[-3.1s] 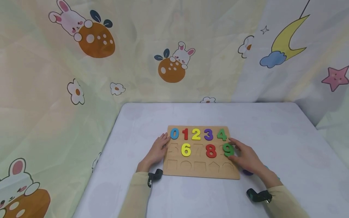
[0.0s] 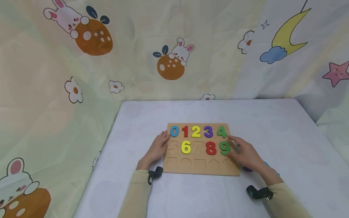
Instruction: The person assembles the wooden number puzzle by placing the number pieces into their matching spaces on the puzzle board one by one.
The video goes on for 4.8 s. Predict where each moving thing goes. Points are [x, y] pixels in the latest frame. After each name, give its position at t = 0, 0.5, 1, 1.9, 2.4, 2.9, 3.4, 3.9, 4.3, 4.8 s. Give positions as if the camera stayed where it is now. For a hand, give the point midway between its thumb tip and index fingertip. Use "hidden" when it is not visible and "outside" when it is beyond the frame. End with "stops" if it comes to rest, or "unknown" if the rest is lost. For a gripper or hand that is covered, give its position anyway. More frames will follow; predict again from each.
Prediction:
blue number 7 piece: [267, 164] [265, 165] [264, 165] [265, 169] [264, 169] [267, 166] [262, 158] [246, 147] [230, 147] [220, 147]
right hand: [231, 146] [243, 148] [256, 159] [266, 171] [265, 170] [268, 168] [264, 159] [247, 148] [231, 148] [221, 147]

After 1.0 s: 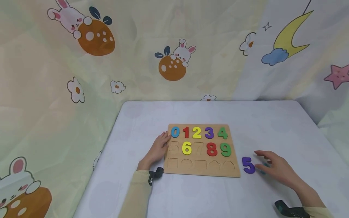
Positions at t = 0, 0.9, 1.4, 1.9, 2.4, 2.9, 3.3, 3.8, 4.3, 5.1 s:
blue number 7 piece: [265, 167] [266, 171] [265, 170] [268, 168] [263, 160] [247, 148] [231, 148] [221, 148] [211, 149] [203, 149]
right hand: [257, 160] [267, 173] [266, 171] [269, 170] [265, 161] [248, 149] [232, 149] [222, 148] [212, 149] [202, 149]

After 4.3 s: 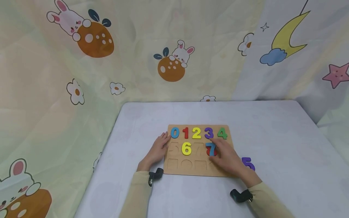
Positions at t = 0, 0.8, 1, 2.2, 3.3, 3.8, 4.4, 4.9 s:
blue number 7 piece: [211, 149] [202, 149] [201, 149] stops
right hand: [211, 149] [202, 149] [201, 150] [198, 149] [217, 143] [240, 147] [250, 156] [250, 164]

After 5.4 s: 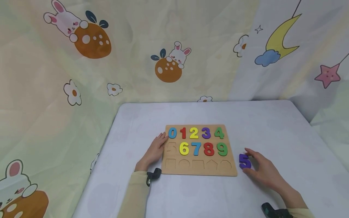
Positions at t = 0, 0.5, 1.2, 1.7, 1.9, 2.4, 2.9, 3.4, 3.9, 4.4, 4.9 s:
purple number 5 piece: [245, 161] [236, 150] [212, 145] [201, 144] [197, 144] [187, 145] [181, 145] [174, 147] stops
right hand: [247, 160] [238, 151] [213, 144] [202, 144] [198, 144] [187, 144] [181, 145] [174, 147] stops

